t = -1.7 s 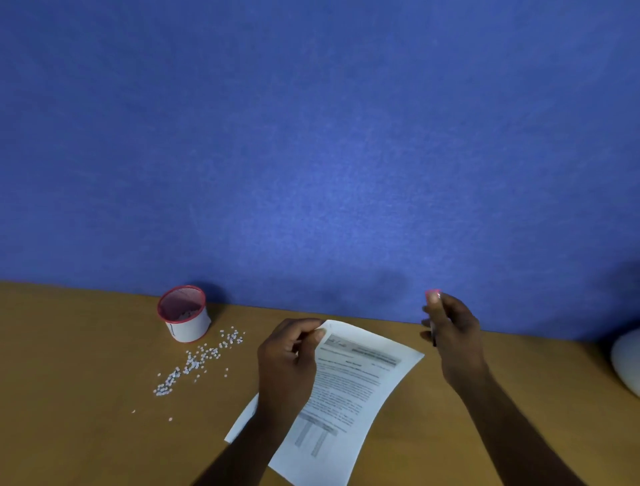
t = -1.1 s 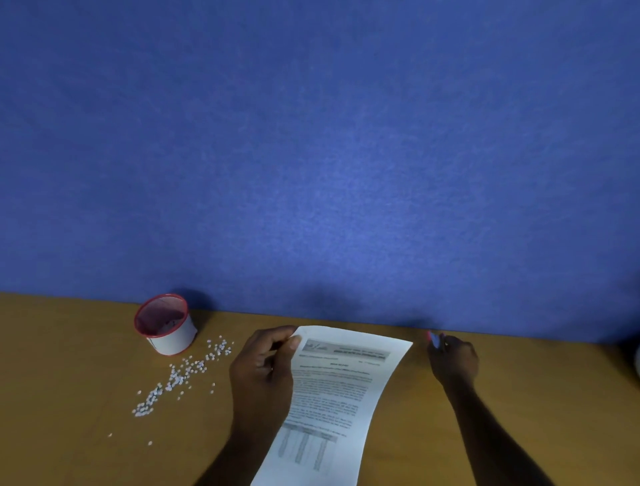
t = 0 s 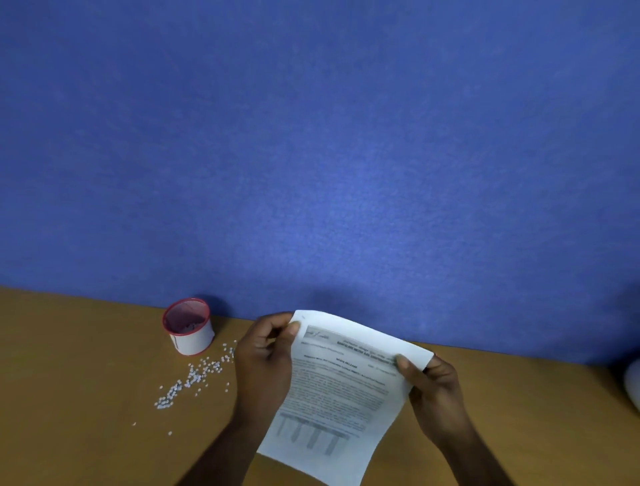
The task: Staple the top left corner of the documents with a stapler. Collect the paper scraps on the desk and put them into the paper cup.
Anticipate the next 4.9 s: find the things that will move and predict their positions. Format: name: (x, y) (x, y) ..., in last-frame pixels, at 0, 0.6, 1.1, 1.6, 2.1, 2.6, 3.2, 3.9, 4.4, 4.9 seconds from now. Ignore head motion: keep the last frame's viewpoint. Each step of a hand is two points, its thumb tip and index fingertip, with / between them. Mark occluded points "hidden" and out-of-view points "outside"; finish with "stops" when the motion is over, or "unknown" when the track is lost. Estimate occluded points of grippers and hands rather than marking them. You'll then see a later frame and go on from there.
printed paper documents: (335, 394) (358, 341) (359, 373) (353, 380) (343, 367) (365, 358) (390, 387) (437, 476) outside outside
left hand: (293, 325)/(299, 320) (383, 407)/(347, 318) (319, 366)/(320, 336) (317, 374)/(316, 346) (298, 357)/(298, 329) (420, 437)/(359, 327) (360, 422)/(370, 368) outside/(407, 475) outside/(394, 485) (360, 475)/(344, 462)
right hand: (397, 364)/(386, 353) (369, 336)/(359, 322) (409, 315)/(436, 297) (425, 301)/(423, 294) (401, 345)/(390, 337) (371, 344)/(365, 335) (433, 377)/(444, 357) outside outside (455, 443)/(470, 435)

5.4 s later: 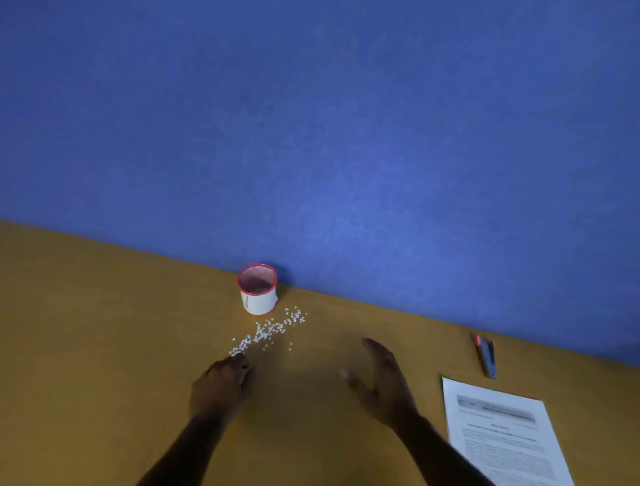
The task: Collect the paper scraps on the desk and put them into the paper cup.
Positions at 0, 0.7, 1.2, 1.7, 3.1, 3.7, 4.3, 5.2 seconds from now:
small white paper scraps: (267, 331) (261, 336) (251, 340) (259, 341) (269, 341) (272, 343) (263, 347) (265, 347)
left hand: (255, 372)/(247, 373) (186, 346)/(165, 334) (187, 346)/(165, 336) (189, 352)/(166, 337) (188, 351)/(165, 338) (188, 352)/(166, 337) (187, 351)/(165, 337) (188, 346)/(168, 339)
right hand: (345, 371)/(363, 341) (269, 337)/(294, 311) (251, 368)/(272, 321) (221, 417)/(220, 364) (243, 374)/(288, 338) (251, 375)/(302, 345) (252, 352)/(264, 330) (272, 371)/(262, 361)

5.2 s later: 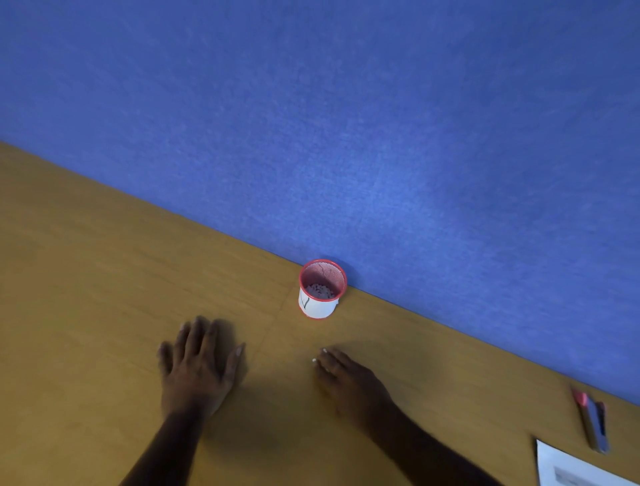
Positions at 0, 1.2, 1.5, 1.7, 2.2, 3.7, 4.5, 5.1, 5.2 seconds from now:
small white paper scraps: (320, 358) (350, 286) (321, 274) (330, 363) (330, 363) hidden hidden (330, 370) (329, 370)
left hand: (239, 349)/(214, 331) (267, 347)/(251, 324) stops
right hand: (329, 391)/(317, 375) (349, 291)/(350, 285) (330, 275)/(319, 273) (322, 284)/(315, 280) (316, 279)/(312, 274) (315, 375)/(318, 360) (338, 404)/(327, 378) (325, 381)/(332, 371) (327, 378)/(333, 372)

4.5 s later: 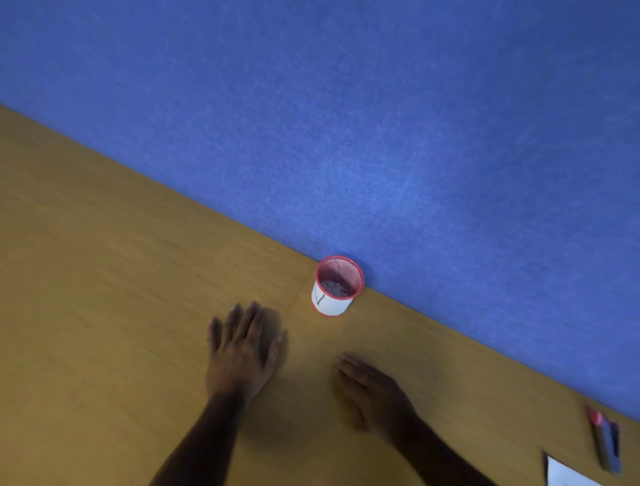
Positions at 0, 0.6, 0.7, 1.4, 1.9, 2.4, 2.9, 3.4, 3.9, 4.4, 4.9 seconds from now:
right hand: (347, 404)/(337, 377) (336, 380)/(343, 370) (338, 377)/(344, 371) (341, 368)/(343, 374) (353, 348)/(359, 359) (345, 271)/(350, 274) (349, 283)/(341, 272) (364, 291)/(362, 279) (335, 409)/(352, 374) (338, 382)/(348, 357) (334, 368)/(339, 365)

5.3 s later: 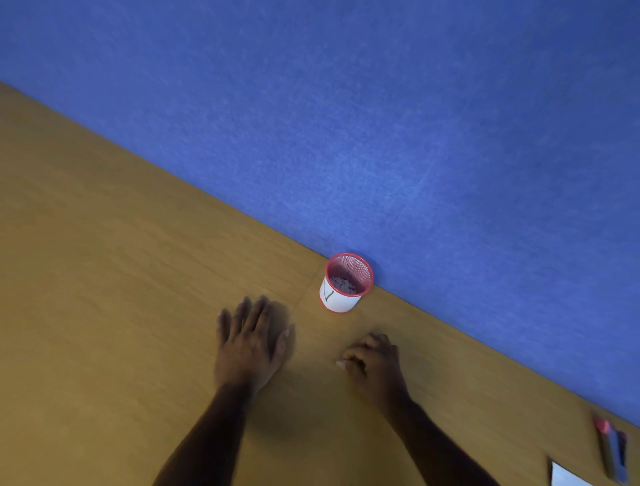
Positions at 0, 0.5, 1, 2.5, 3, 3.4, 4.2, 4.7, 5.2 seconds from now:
left hand: (284, 333)/(266, 309) (285, 333)/(284, 306) (295, 340)/(289, 315) stops
right hand: (342, 362)/(346, 364) (343, 362)/(349, 368) (357, 265)/(364, 273) (364, 324)/(366, 320) (341, 369)/(345, 366) (339, 370)/(341, 365) (352, 343)/(359, 352) (358, 269)/(360, 270) (366, 275)/(364, 270)

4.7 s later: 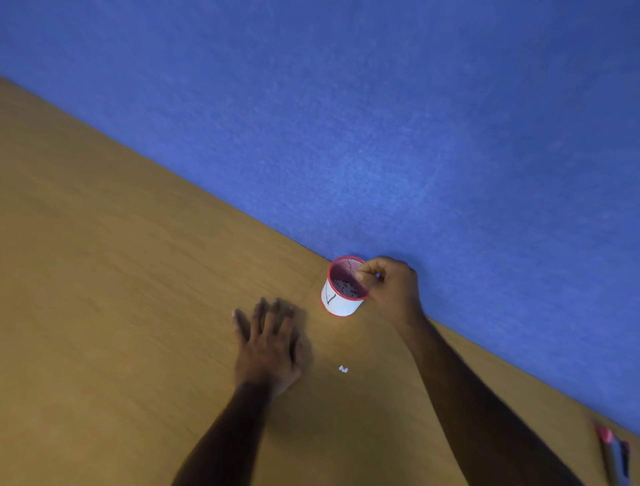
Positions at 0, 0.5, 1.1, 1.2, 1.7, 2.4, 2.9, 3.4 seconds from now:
small white paper scraps: (343, 369) (343, 369) (343, 369) (343, 369) (341, 368) hidden hidden (347, 274)
right hand: (361, 273)/(363, 273) (369, 279)/(367, 274) (363, 349)/(357, 341) (357, 372)/(351, 364) (345, 371)/(344, 364) (346, 367)/(344, 366) (345, 342)/(348, 344) (353, 276)/(354, 275)

